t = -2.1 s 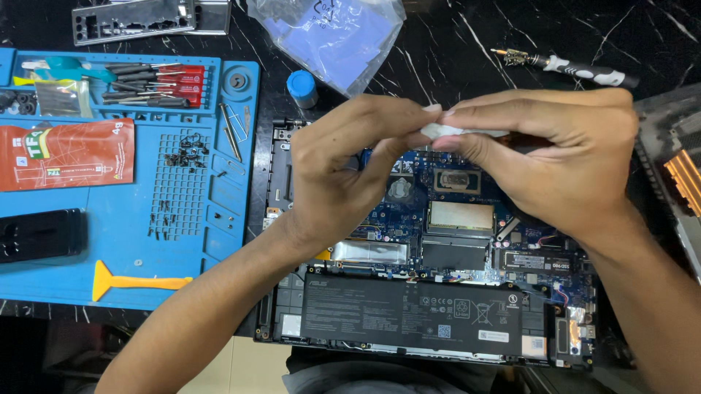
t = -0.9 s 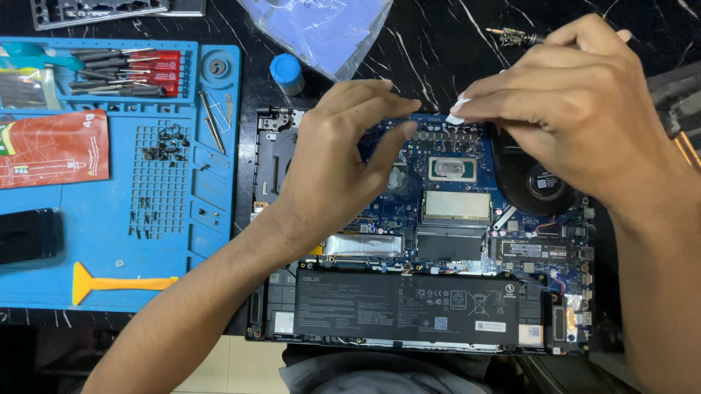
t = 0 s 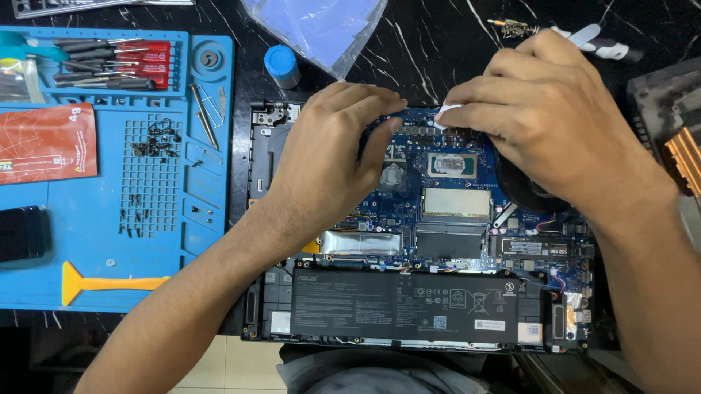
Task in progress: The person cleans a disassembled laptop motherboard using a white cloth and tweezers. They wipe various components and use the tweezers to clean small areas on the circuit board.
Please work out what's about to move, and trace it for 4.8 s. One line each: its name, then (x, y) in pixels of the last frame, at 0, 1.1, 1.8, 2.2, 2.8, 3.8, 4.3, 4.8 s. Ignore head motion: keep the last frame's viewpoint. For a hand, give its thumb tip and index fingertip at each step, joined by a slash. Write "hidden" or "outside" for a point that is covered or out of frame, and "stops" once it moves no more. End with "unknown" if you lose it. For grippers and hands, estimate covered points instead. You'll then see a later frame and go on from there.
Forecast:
white cloth wrapped around a thin tool: (444, 116) (439, 116) (437, 118) (435, 115) (435, 118) (428, 123) stops
right hand: (458, 107)/(442, 118) (464, 100)/(440, 116) (463, 102)/(437, 117) (455, 101)/(434, 117) (457, 106)/(436, 118) (459, 77)/(440, 109) (452, 74)/(444, 112) (449, 87)/(432, 112)

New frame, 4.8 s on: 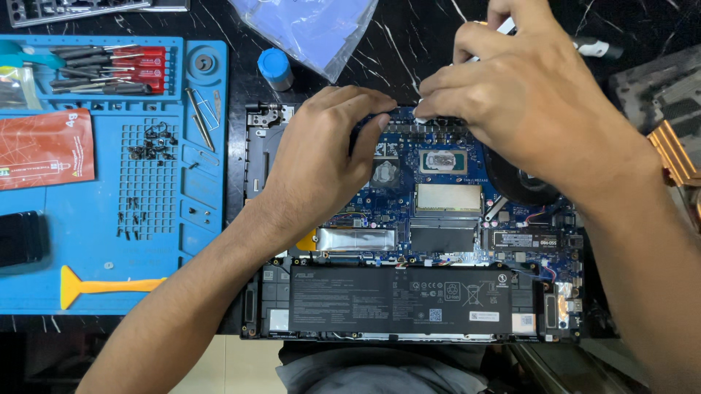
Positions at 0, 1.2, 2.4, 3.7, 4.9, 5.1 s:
white cloth wrapped around a thin tool: (419, 117) (435, 109) (443, 109) (443, 114) (456, 111) (458, 115)
right hand: (438, 84)/(421, 108) (462, 81)/(441, 106) (460, 92)/(442, 106) (457, 99)/(441, 110) (479, 93)/(456, 107) (484, 96)/(460, 114)

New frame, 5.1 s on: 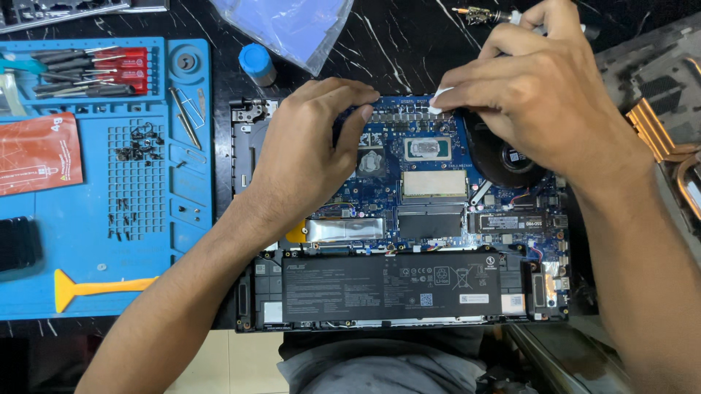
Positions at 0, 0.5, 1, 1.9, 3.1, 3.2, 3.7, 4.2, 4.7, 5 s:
white cloth wrapped around a thin tool: (437, 103) (444, 104) (447, 103) (452, 101) (458, 112) (458, 113) (460, 107) (460, 109) (458, 101) (452, 103)
right hand: (461, 83)/(439, 102) (465, 94)/(448, 102) (471, 91)/(448, 103) (474, 83)/(454, 100) (476, 100)/(461, 113) (477, 99)/(456, 112) (483, 99)/(463, 107) (483, 92)/(462, 108) (479, 86)/(461, 102) (477, 83)/(455, 102)

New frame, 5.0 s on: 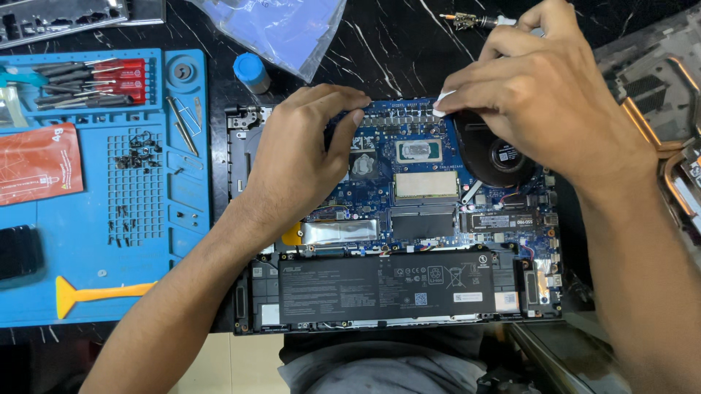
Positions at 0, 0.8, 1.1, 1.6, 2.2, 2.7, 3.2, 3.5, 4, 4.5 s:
white cloth wrapped around a thin tool: (440, 106) (441, 94) (379, 101) (366, 83) (363, 92) (354, 104) (354, 108) (352, 107) (353, 107) (362, 107)
left hand: (358, 115)/(366, 100) (350, 109)/(364, 94) (320, 96)/(335, 77) (338, 97)/(331, 99) (293, 76)/(315, 57) (300, 83)/(326, 75) (303, 86)/(328, 79) (302, 85)/(328, 76) (323, 103)/(329, 77) (320, 103)/(331, 78)
right hand: (464, 86)/(443, 105) (464, 70)/(443, 95) (394, 85)/(386, 93) (371, 73)/(370, 76) (371, 80)/(368, 84) (362, 77)/(355, 106) (367, 78)/(361, 102) (360, 84)/(353, 104) (362, 77)/(357, 103) (388, 105)/(376, 101)

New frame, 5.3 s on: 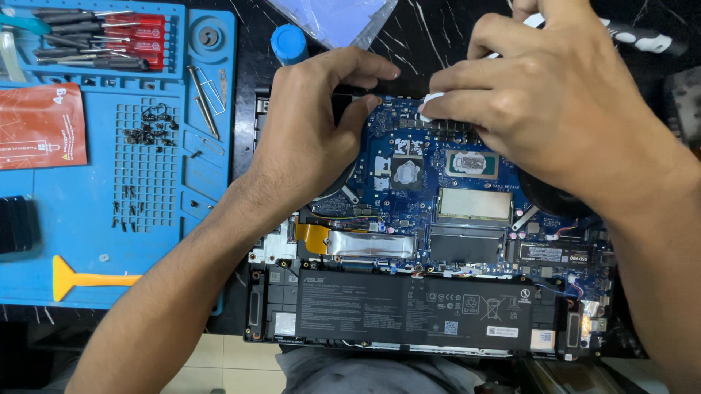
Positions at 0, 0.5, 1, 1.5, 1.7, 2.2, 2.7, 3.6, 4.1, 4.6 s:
white cloth wrapped around a thin tool: (427, 106) (430, 104) (421, 106) (433, 105) (443, 107) (430, 102) (422, 106) (415, 104) (406, 105) (403, 105)
right hand: (454, 75)/(431, 112) (461, 67)/(434, 105) (453, 70)/(427, 105) (482, 66)/(443, 105) (482, 71)/(450, 107) (460, 61)/(436, 102) (455, 73)/(444, 110) (441, 79)/(436, 87) (426, 66)/(427, 90) (419, 66)/(421, 98)

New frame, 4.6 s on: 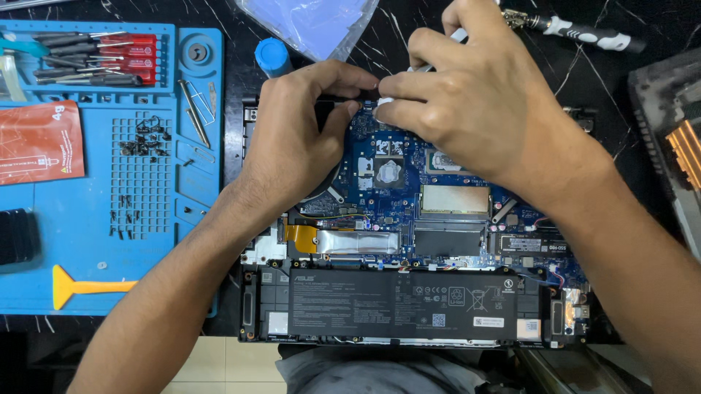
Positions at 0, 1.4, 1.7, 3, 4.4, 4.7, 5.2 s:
white cloth wrapped around a thin tool: (381, 108) (412, 109) (419, 109) (414, 101) (400, 104) (385, 109) (387, 108)
right hand: (393, 72)/(398, 101) (456, 85)/(435, 109) (448, 76)/(425, 105) (451, 68)/(430, 97) (423, 65)/(410, 88) (401, 69)/(406, 96) (402, 68)/(409, 94)

